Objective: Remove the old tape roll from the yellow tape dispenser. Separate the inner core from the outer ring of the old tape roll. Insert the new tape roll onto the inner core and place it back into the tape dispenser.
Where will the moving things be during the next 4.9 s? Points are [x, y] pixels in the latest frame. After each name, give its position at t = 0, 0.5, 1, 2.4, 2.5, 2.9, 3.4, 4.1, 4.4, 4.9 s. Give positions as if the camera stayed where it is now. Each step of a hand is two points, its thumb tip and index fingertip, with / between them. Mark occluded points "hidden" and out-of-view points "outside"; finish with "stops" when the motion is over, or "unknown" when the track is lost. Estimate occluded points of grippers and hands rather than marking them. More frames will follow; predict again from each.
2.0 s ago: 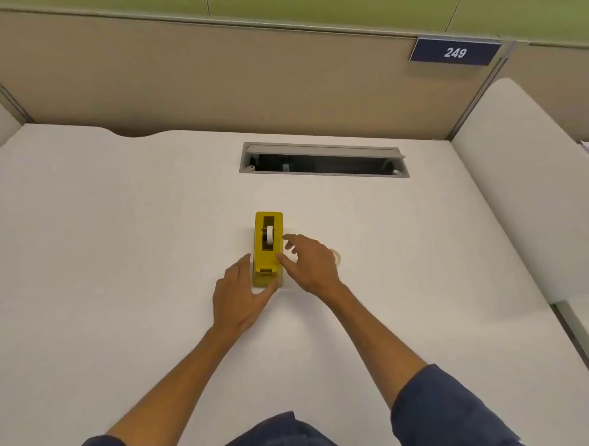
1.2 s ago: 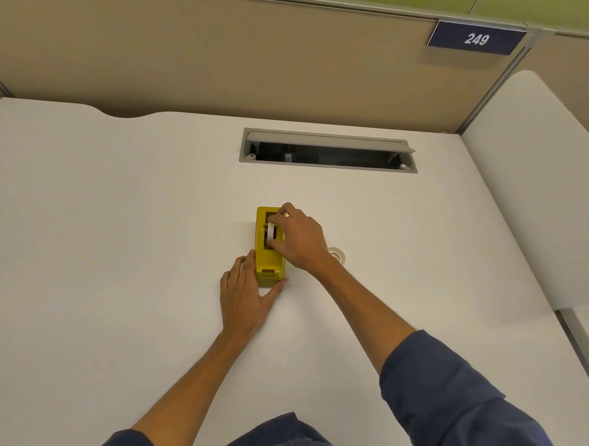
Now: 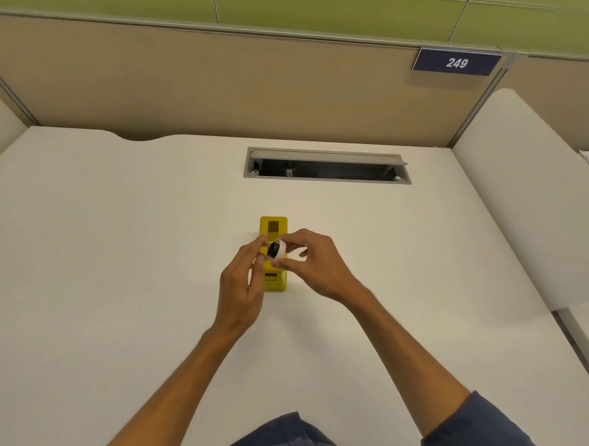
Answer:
small white tape ring: [281, 249] [287, 260] [312, 262] hidden hidden hidden [312, 268] [312, 268] [312, 268] hidden
black cylindrical inner core: [273, 249] [279, 259] [271, 261] [287, 267] [287, 266] [284, 269] [279, 271] [287, 272] [295, 274] [299, 283]
clear tape roll: [334, 262] [334, 262] [334, 262] hidden hidden hidden [334, 263] [337, 260] [324, 274] [311, 286]
left hand: [261, 257]/[266, 235] [275, 266]/[277, 250] [266, 266]/[264, 251] [281, 279]/[280, 254] [278, 274]/[280, 256] [280, 273]/[281, 257] [277, 284]/[278, 261] [284, 284]/[284, 263] [290, 284]/[293, 262] [295, 293]/[297, 269]
right hand: [274, 261]/[275, 241] [279, 274]/[280, 247] [304, 275]/[315, 252] [294, 267]/[289, 259] [295, 269]/[291, 258] [310, 266]/[308, 249] [326, 273]/[336, 251] [334, 265]/[336, 248] [322, 281]/[322, 258] [310, 296]/[309, 265]

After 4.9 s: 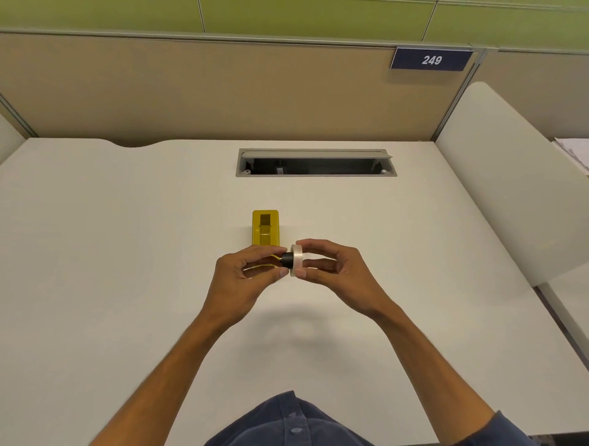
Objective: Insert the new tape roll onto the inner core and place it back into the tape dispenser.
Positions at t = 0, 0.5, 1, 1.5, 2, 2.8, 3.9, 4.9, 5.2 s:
black cylindrical inner core: [287, 260] [280, 256] [278, 251] [267, 234] [264, 220] [262, 219] [262, 222] [262, 229] [262, 230]
clear tape roll: [296, 260] [286, 256] [284, 249] [272, 232] [268, 219] [266, 218] [265, 221] [265, 227] [265, 228]
left hand: [284, 271]/[285, 249] [279, 267]/[280, 243] [277, 262]/[278, 242] [270, 245]/[270, 223] [263, 231]/[266, 210] [259, 230]/[264, 210] [261, 234]/[266, 217] [269, 232]/[265, 209] [270, 233]/[261, 205]
right hand: [297, 272]/[296, 245] [284, 270]/[287, 237] [272, 252]/[288, 252] [268, 229]/[275, 235] [266, 214]/[271, 227] [264, 217]/[270, 229] [263, 221]/[272, 231] [266, 223]/[266, 220] [265, 220]/[263, 221]

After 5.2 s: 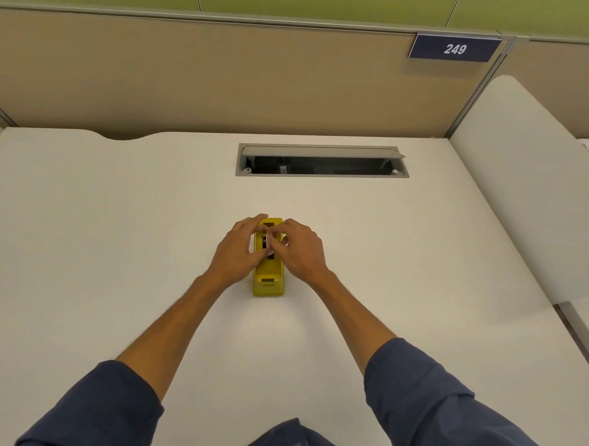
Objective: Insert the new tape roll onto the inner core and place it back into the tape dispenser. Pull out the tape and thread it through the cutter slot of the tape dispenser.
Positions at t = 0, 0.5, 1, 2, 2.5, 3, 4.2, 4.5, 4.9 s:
left hand: [275, 247]/[264, 214] [271, 249]/[266, 223] [265, 289]/[261, 269] [259, 288]/[259, 272] [267, 262]/[254, 256] [270, 258]/[270, 267] [254, 278]/[259, 272] stops
right hand: [269, 233]/[267, 232] [272, 235]/[270, 236] [274, 246]/[274, 249] [270, 281]/[272, 281] [268, 277]/[270, 274] [270, 278]/[271, 274] [269, 281]/[271, 279] [270, 283]/[272, 280] [267, 286]/[271, 283]

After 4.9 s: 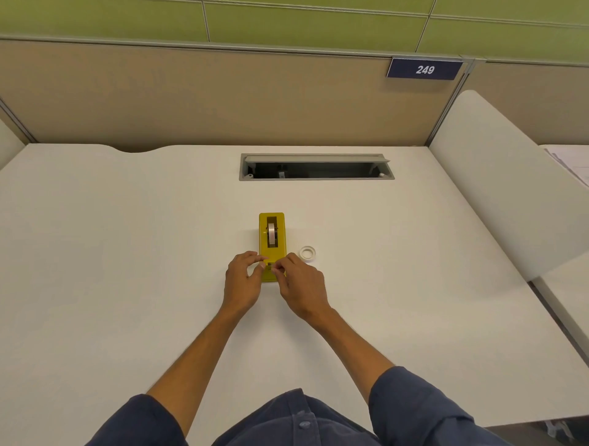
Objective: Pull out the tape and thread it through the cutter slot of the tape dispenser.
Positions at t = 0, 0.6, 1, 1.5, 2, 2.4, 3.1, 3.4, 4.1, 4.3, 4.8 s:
left hand: [261, 262]/[265, 258] [266, 266]/[264, 256] stops
right hand: [274, 265]/[276, 264] [273, 277]/[276, 269] [272, 275]/[276, 269] [272, 277]/[276, 270] [276, 272]/[283, 263] [277, 266]/[282, 259] [274, 253]/[273, 261] [272, 251]/[272, 259] [273, 260]/[275, 260] [272, 265]/[277, 259] [273, 267]/[279, 256]

